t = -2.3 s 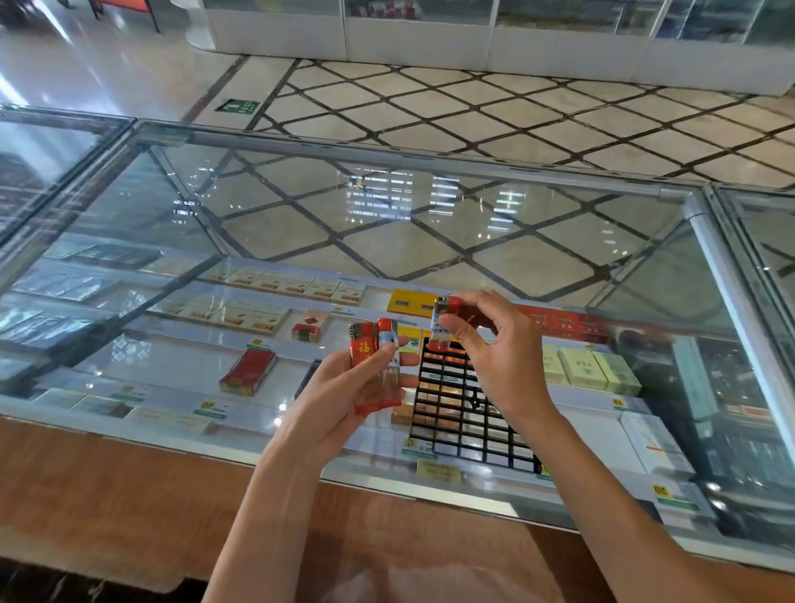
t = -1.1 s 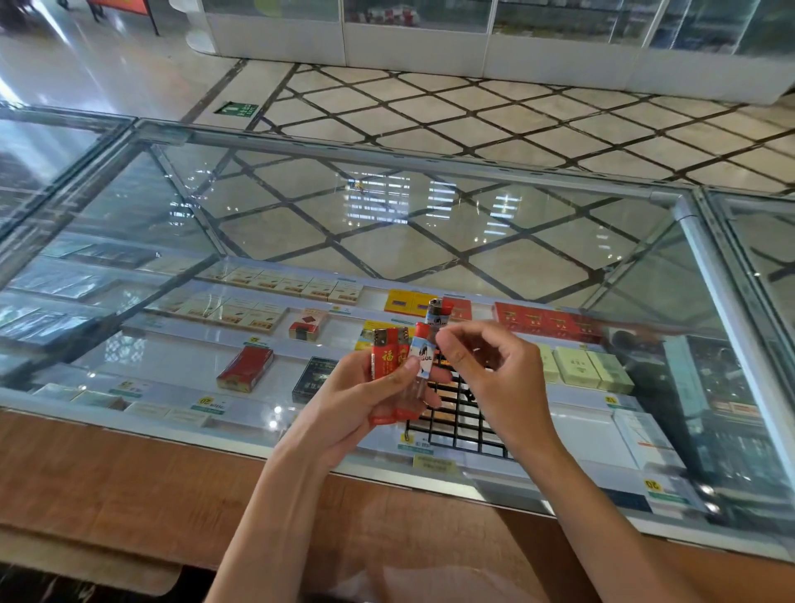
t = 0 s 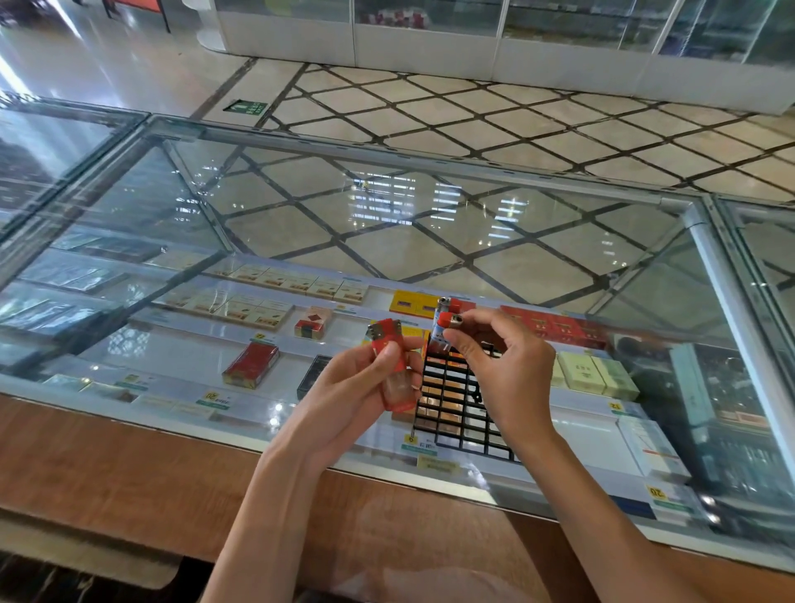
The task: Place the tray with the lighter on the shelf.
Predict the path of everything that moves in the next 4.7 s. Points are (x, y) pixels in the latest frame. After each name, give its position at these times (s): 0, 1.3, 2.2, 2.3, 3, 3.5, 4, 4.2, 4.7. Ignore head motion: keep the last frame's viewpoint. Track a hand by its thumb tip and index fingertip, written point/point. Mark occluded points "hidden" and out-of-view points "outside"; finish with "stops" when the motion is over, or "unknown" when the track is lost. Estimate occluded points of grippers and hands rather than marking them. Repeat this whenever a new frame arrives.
black grid tray: (462, 404) (462, 404) (462, 404) (462, 404) (462, 404) (462, 404) (462, 404) (479, 404) (489, 421)
lighter with white-blue label: (441, 307) (441, 307) (441, 307) (441, 307) (441, 307) (441, 307) (441, 307) (448, 305) (459, 320)
lighter with white-blue label: (441, 332) (446, 331) (446, 331) (446, 331) (446, 331) (446, 331) (446, 331) (445, 335) (453, 348)
red lighter: (397, 363) (466, 319) (482, 316) (482, 316) (482, 316) (482, 316) (482, 316) (484, 315) (499, 331)
red lighter: (390, 368) (407, 376) (475, 356) (498, 339) (472, 340) (470, 337) (470, 337) (469, 339) (478, 352)
left hand: (394, 346)/(425, 345) (411, 353)/(444, 355) (456, 381)/(457, 361) (424, 375)/(430, 355) (409, 417)/(410, 378) (408, 417)/(407, 381) (440, 394)/(434, 364) (435, 397)/(424, 368) (459, 421)/(449, 400)
right hand: (444, 330)/(454, 315) (472, 320)/(478, 308) (489, 347)/(492, 338) (512, 331)/(515, 325) (475, 342)/(483, 325) (509, 347)/(517, 328) (518, 435)/(536, 408) (521, 435)/(536, 408) (535, 458)/(549, 427)

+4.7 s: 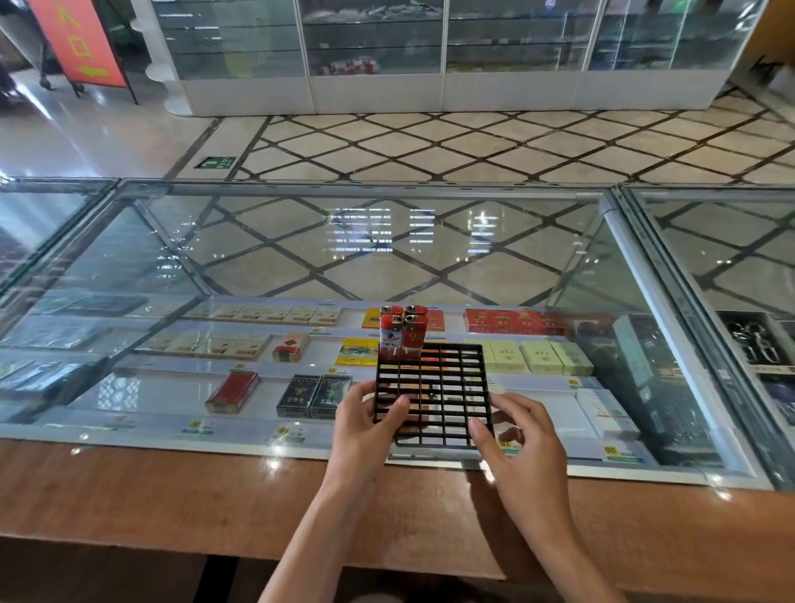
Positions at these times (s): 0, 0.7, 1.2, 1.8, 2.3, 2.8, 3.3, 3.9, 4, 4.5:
black grid tray: (432, 395) (520, 472) outside hidden hidden hidden hidden hidden hidden hidden
lighter with white-blue label: (391, 312) (506, 353) outside hidden hidden hidden hidden hidden hidden hidden
lighter with white-blue label: (391, 337) (496, 381) outside hidden hidden hidden hidden hidden hidden hidden
red lighter: (416, 312) (534, 371) outside hidden hidden hidden hidden hidden hidden hidden
red lighter: (414, 337) (523, 396) outside hidden hidden hidden hidden hidden hidden hidden
left hand: (405, 398)/(396, 384) (482, 458)/(482, 435) outside unknown
right hand: (471, 419)/(481, 392) (527, 504)/(538, 461) outside unknown

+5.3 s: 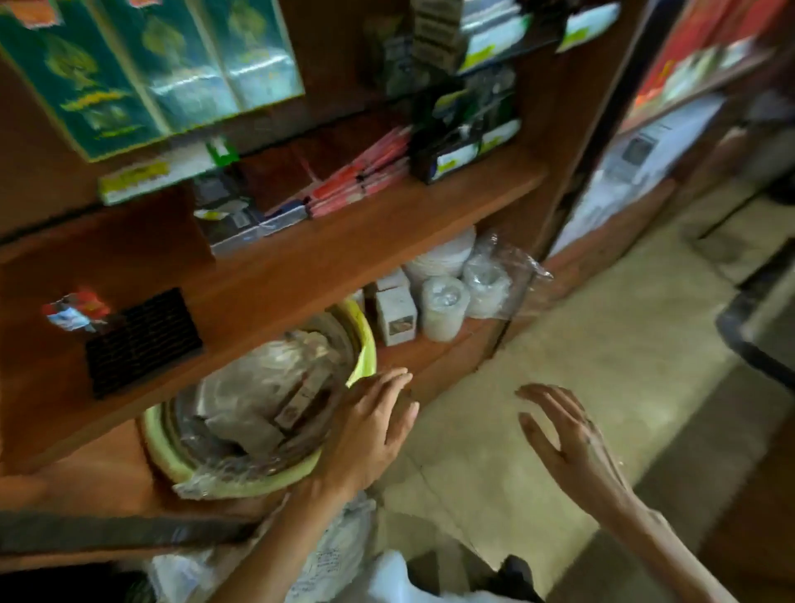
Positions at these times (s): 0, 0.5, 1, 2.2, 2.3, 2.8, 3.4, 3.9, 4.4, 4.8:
left hand: (418, 399)/(412, 375) (691, 471)/(682, 445) (787, 386)/(777, 374) outside outside outside outside outside outside outside
right hand: (520, 414)/(515, 403) outside outside outside outside outside outside outside outside outside

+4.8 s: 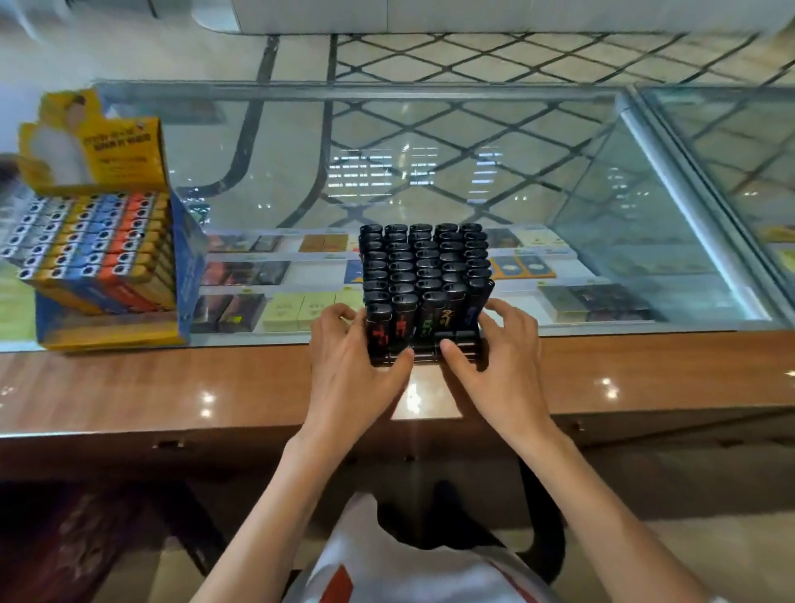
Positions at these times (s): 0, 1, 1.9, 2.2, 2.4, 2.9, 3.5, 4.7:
tray of black lighters: (425, 292) (438, 282) (467, 290) (487, 295) (540, 306) outside outside outside
left hand: (409, 349)/(385, 325) (413, 344)/(383, 310) (450, 355)/(432, 323) (460, 363)/(447, 326) (499, 368)/(489, 332) (780, 456)/(769, 400) outside outside
right hand: (445, 339)/(463, 310) (449, 342)/(469, 305) (481, 360)/(479, 327) (497, 359)/(501, 334) (540, 371)/(544, 340) outside outside outside

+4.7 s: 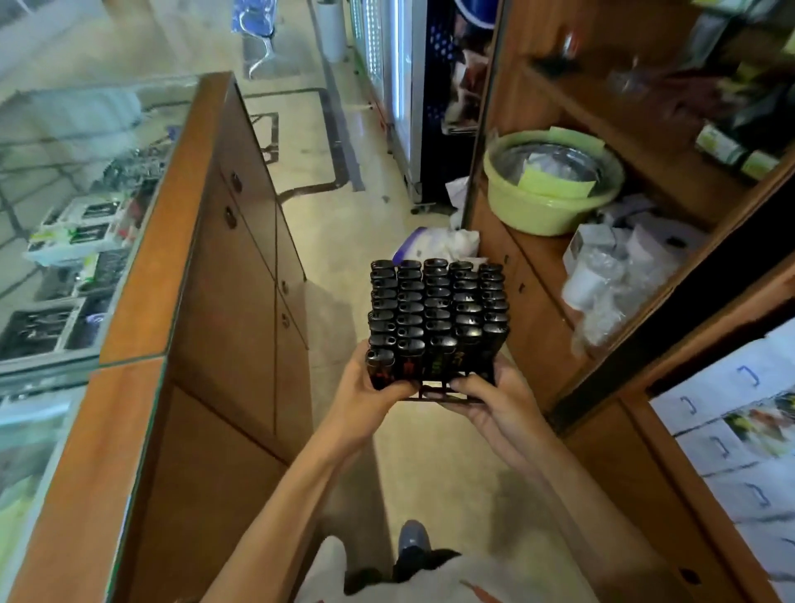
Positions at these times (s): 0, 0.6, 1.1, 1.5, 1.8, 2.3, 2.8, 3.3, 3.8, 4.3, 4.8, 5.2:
tray of black lighters: (437, 324) (461, 162) (515, 113) (559, 92) (587, 92) (594, 97) (598, 94) (597, 101) (599, 99) (596, 98) (596, 98) hidden
left hand: (412, 387)/(404, 353) (433, 174)/(436, 156) (486, 108)/(493, 98) (530, 89)/(539, 77) (557, 81)/(565, 76) (564, 83)/(570, 70) (565, 68)/(560, 77) (564, 72)/(561, 87) (563, 85)/(566, 76) (552, 87)/(559, 80) (524, 160)/(536, 173) (480, 237)/(487, 262)
right hand: (447, 383)/(447, 346) (454, 181)/(460, 162) (499, 117)/(510, 100) (541, 91)/(555, 74) (563, 85)/(574, 82) (574, 90)/(578, 93) (564, 93)/(586, 96) (568, 104)/(594, 99) (569, 98)/(594, 92) (572, 105)/(583, 101) (490, 174)/(503, 194) (400, 272)/(410, 291)

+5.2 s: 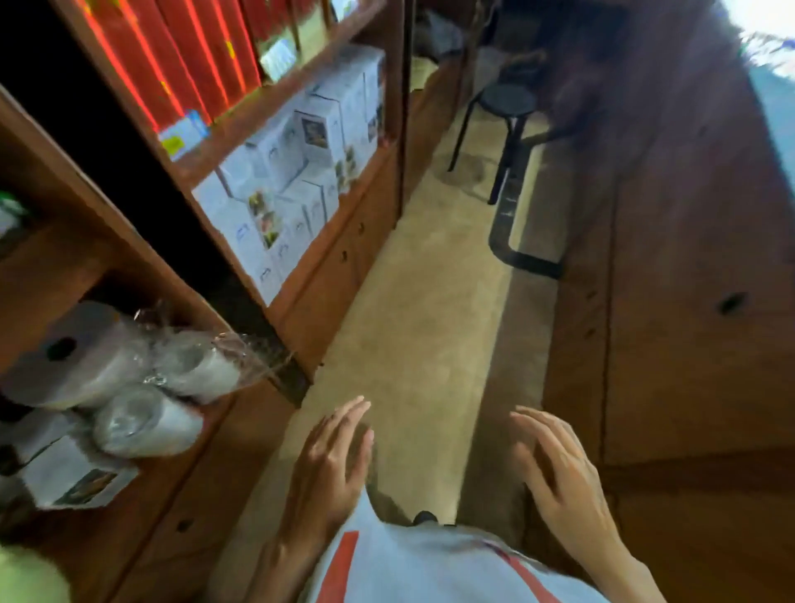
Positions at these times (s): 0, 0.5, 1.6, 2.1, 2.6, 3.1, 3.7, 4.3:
left hand: (371, 425)/(371, 407) (465, 245)/(460, 249) (570, 39)/(557, 59) outside/(580, 3) outside outside outside outside
right hand: (518, 445)/(508, 420) (572, 286)/(566, 273) (630, 67)/(629, 63) (636, 10)/(634, 15) outside outside outside outside

